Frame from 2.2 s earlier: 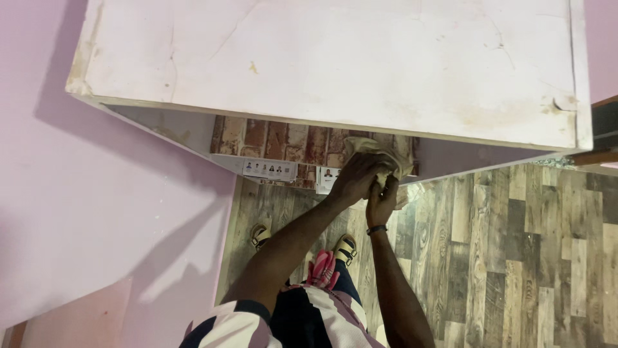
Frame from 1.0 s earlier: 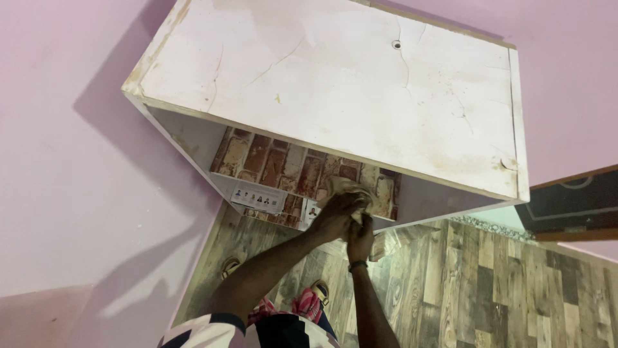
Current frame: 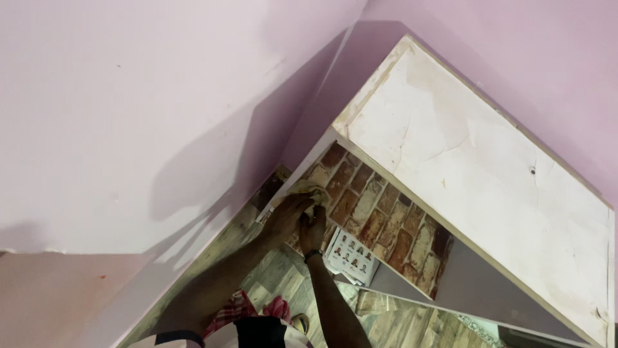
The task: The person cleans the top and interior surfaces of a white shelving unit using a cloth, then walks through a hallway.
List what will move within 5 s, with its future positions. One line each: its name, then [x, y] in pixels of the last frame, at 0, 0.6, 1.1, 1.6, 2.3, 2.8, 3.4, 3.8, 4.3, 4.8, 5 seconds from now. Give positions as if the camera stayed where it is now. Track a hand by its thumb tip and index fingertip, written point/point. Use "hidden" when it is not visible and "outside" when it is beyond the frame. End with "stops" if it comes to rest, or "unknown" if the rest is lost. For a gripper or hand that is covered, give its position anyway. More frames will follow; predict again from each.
pale yellow cleaning cloth: [311, 195] [320, 154] [318, 135] [280, 184] [348, 122] [461, 216] [549, 285] [397, 164] [393, 145] [527, 263] [576, 295]
left hand: [301, 215]/[312, 200] [303, 163]/[310, 139] [306, 165]/[311, 146] [278, 194]/[277, 181] [331, 146]/[335, 126] [468, 257]/[475, 241] [555, 323]/[579, 317] [373, 185]/[392, 173] [365, 192]/[389, 150] [510, 301]/[546, 280] [555, 332]/[604, 324]
right hand: [307, 216]/[314, 206] [312, 167]/[324, 153] [317, 171]/[328, 156] [284, 200]/[290, 190] [338, 166]/[357, 145] [471, 271]/[489, 259] [532, 318]/[556, 315] [385, 222]/[408, 204] [386, 205]/[412, 183] [528, 310]/[563, 309] outside

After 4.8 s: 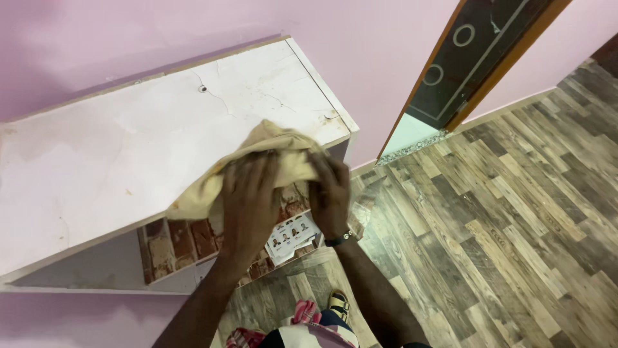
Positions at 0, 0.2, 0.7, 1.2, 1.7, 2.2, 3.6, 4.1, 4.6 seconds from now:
pale yellow cleaning cloth: [259, 157] [314, 128] [335, 179] [337, 155] [329, 201] [335, 187] [350, 145] [331, 146] [310, 67]
left hand: [286, 187]/[273, 153] [338, 159]/[337, 126] [345, 199]/[342, 187] [346, 173]/[326, 158] [338, 210]/[325, 196] [350, 193]/[331, 187] [369, 149]/[360, 145] [352, 150]/[342, 149] [330, 78]/[315, 69]
right hand: [311, 170]/[310, 150] [356, 160]/[364, 135] [349, 188]/[352, 177] [353, 166]/[361, 154] [339, 207]/[342, 194] [352, 190]/[347, 172] [356, 135]/[340, 126] [337, 133]/[329, 125] [315, 51]/[308, 37]

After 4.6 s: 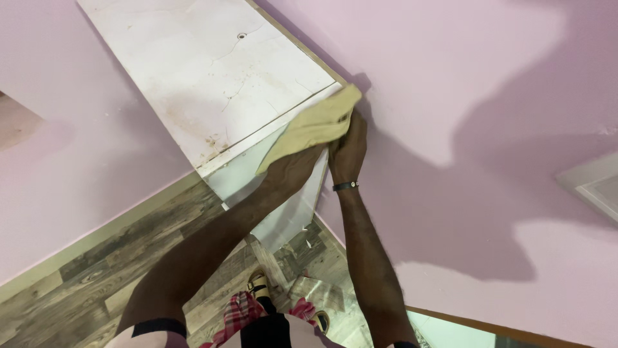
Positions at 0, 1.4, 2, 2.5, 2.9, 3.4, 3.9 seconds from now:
pale yellow cleaning cloth: [314, 126] [294, 186] [267, 208] [267, 220] [271, 201] [292, 207] [316, 189]
left hand: [319, 155]/[323, 135] [273, 213]/[289, 192] [242, 237]/[260, 213] [263, 240]/[261, 227] [252, 223]/[257, 204] [279, 232]/[284, 213] [308, 215]/[311, 197]
right hand: [338, 125]/[346, 108] [304, 194]/[305, 175] [271, 210]/[276, 198] [275, 226]/[278, 208] [287, 210]/[289, 191] [299, 215]/[306, 203] [319, 204]/[323, 188]

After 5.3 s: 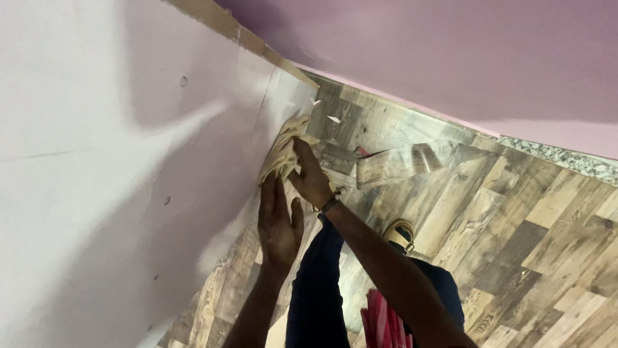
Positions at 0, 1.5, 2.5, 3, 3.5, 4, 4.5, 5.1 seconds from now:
pale yellow cleaning cloth: [285, 150] [310, 121] hidden hidden hidden hidden outside outside
left hand: [299, 199]/[279, 175] [321, 145]/[312, 126] unknown
right hand: [289, 171]/[296, 136] [316, 138]/[320, 122] unknown

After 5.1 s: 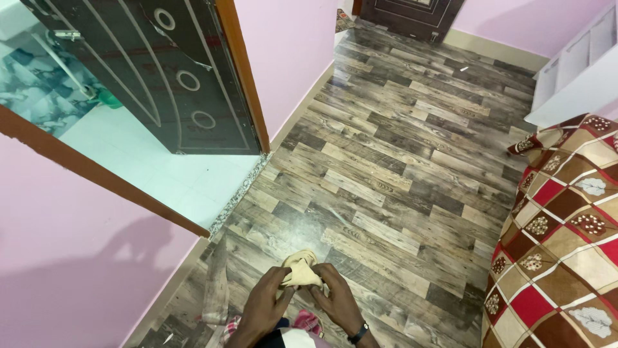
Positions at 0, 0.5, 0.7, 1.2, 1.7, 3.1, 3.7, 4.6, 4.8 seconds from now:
pale yellow cleaning cloth: [302, 270] [319, 192] [320, 166] [364, 138] [416, 90] outside outside outside outside
left hand: [292, 288]/[290, 271] [307, 203]/[308, 189] [310, 176]/[308, 167] [356, 137]/[351, 136] [410, 86]/[404, 87] outside outside outside outside
right hand: [312, 288]/[311, 273] [324, 209]/[327, 196] [327, 180]/[330, 170] [370, 141]/[372, 141] [422, 88]/[424, 89] outside outside outside outside

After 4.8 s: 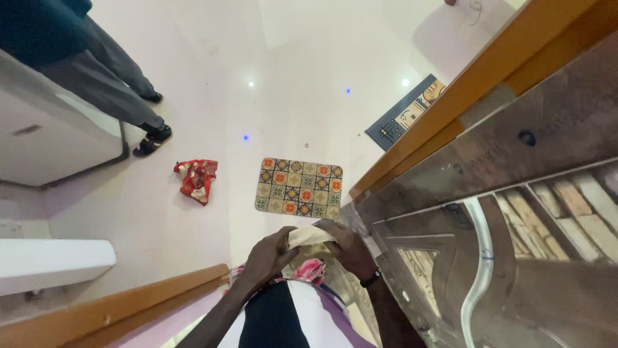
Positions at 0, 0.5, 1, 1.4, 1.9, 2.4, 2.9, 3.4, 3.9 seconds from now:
pale yellow cleaning cloth: [309, 238] [319, 134] [350, 28] outside outside outside outside outside outside
left hand: [299, 252]/[296, 229] [308, 141]/[305, 133] [338, 22]/[337, 17] outside outside outside outside outside outside
right hand: [324, 241]/[318, 225] [334, 138]/[328, 124] [363, 37]/[361, 24] outside outside outside outside outside outside

